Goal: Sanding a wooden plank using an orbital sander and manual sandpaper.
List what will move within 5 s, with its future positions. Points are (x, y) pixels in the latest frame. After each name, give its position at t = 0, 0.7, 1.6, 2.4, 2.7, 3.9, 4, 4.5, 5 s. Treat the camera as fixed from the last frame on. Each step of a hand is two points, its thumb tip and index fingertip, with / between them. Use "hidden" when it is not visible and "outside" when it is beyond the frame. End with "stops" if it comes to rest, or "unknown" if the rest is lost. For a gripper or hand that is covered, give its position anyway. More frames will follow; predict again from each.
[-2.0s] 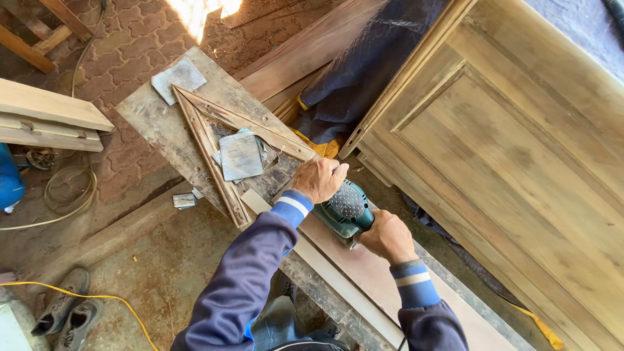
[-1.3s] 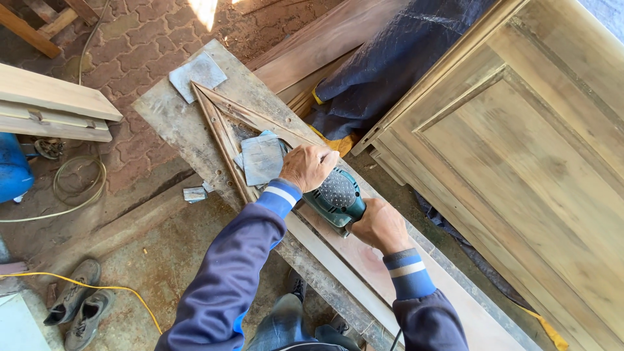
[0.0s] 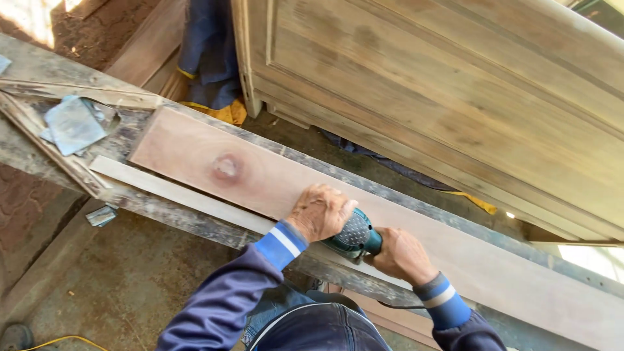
teal orbital sander: (351, 234) (490, 297) (499, 296) (472, 283) (461, 279) (361, 242) (351, 240) (299, 216) (243, 187)
left hand: (354, 203)/(342, 207) (523, 325)/(488, 279) (533, 316)/(498, 274) (502, 298)/(467, 267) (488, 295)/(458, 258) (364, 229)/(345, 219) (352, 222)/(334, 214) (284, 176)/(280, 189) (225, 146)/(222, 162)
right hand: (368, 258)/(370, 244) (509, 324)/(514, 313) (514, 324)/(519, 313) (491, 307)/(496, 298) (482, 304)/(481, 293) (384, 263)/(383, 252) (374, 261)/(373, 246) (319, 239)/(330, 229) (259, 209)/(270, 200)

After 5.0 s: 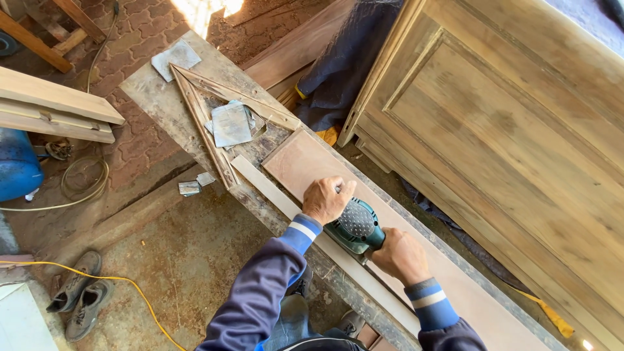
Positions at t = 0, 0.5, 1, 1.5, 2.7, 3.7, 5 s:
teal orbital sander: (354, 223) (307, 182) (275, 163) (492, 309) (555, 347) (479, 273) (350, 175)
left hand: (353, 183)/(342, 194) (301, 142)/(293, 159) (269, 127)/(268, 138) (505, 266)/(481, 279) (578, 311)/(542, 310) (482, 229)/(463, 241) (340, 130)/(334, 148)
right hand: (363, 249)/(373, 244) (322, 205)/(333, 207) (296, 194)/(305, 190) outside/(497, 333) outside (496, 303)/(498, 289) (366, 199)/(371, 195)

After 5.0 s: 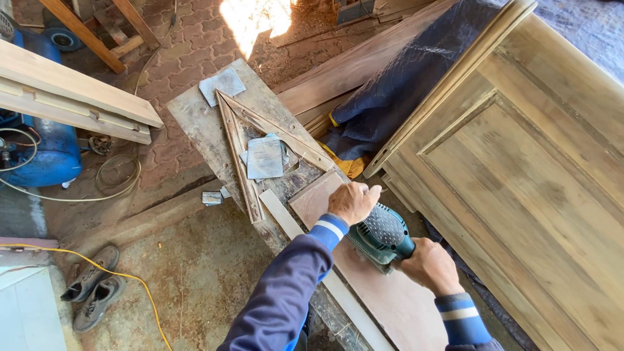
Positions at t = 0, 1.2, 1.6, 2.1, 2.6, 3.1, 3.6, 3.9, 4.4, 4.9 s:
teal orbital sander: (381, 234) (359, 238) outside outside outside outside outside (419, 321) (367, 260) (326, 222)
left hand: (377, 186)/(368, 202) (362, 194)/(334, 211) outside outside outside outside (446, 312)/(434, 323) (417, 276)/(406, 287) (360, 217)/(355, 229) (319, 181)/(311, 197)
right hand: (395, 263)/(401, 259) (385, 274)/(394, 270) outside outside outside outside outside outside/(444, 350) (383, 294)/(390, 280) (342, 252)/(350, 246)

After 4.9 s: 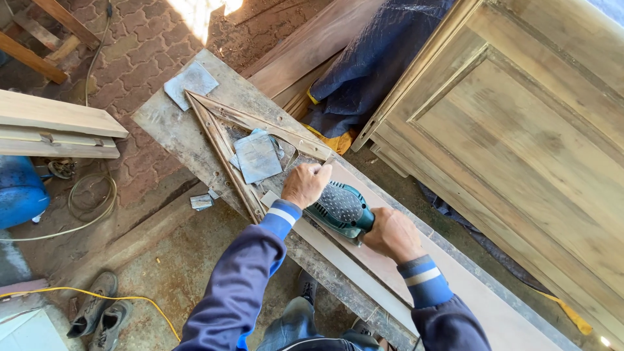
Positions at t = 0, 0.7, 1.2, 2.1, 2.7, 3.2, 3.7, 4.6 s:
teal orbital sander: (340, 208) (334, 220) outside outside (471, 328) (420, 277) (351, 231) (493, 303)
left hand: (325, 167)/(319, 185) (327, 176)/(312, 191) outside outside (468, 286)/(454, 295) (413, 234)/(402, 248) (341, 188)/(334, 196) (361, 225)/(350, 200)
right hand: (362, 235)/(368, 227) (358, 245)/(368, 242) outside outside outside/(491, 346) (443, 310)/(443, 299) (379, 259)/(377, 234) (497, 348)/(507, 338)

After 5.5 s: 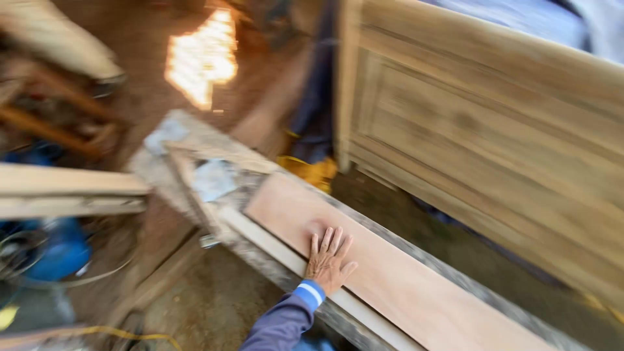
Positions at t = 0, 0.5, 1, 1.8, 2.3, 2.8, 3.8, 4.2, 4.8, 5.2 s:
pale blue folded sandpaper: (214, 180) (214, 180) (202, 168) (308, 269) (419, 295) (396, 279) (387, 271) (387, 270) (396, 277) (394, 277)
worn blue-grey sandpaper: (222, 168) (222, 168) (207, 166) (308, 285) outside outside outside (471, 309) outside outside
left hand: (352, 263)/(345, 234) (230, 191)/(213, 166) (199, 182)/(201, 179) (302, 271)/(317, 276) (400, 306)/(393, 302) (373, 293)/(406, 285) (376, 290)/(391, 286) (378, 289)/(392, 285) (379, 298)/(405, 289) (373, 300)/(405, 290)

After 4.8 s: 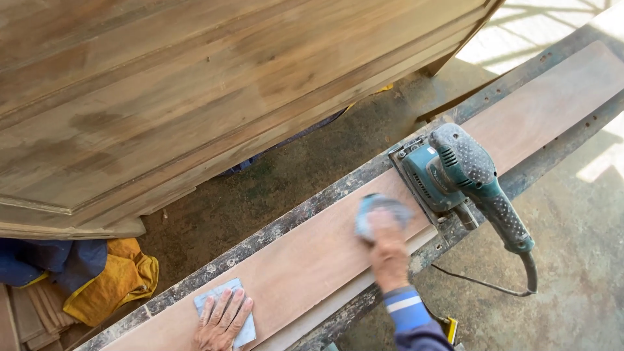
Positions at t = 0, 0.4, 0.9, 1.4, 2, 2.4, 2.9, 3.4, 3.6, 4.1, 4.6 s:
pale blue folded sandpaper: (225, 312) (224, 314) (220, 313) (251, 308) (304, 286) (393, 234) (182, 310) (192, 329) (190, 330) stops
worn blue-grey sandpaper: (382, 216) (376, 252) (378, 238) (370, 248) (443, 271) (452, 275) (277, 285) (258, 276) (310, 229) (296, 278) (321, 293)
left hand: (245, 331)/(246, 301) (244, 338)/(247, 301) (238, 336)/(237, 297) (260, 329)/(270, 294) (304, 301)/(327, 278) (384, 250)/(408, 231) (208, 315)/(212, 304) (199, 350)/(204, 317) stops
right hand: (366, 242)/(367, 220) (373, 265)/(370, 252) (359, 262)/(352, 255) (372, 263)/(365, 246) (444, 283)/(450, 273) (450, 285)/(459, 274) (283, 293)/(275, 276) (277, 292)/(258, 266) (310, 252)/(302, 227) (312, 282)/(293, 268) (338, 301)/(322, 284)

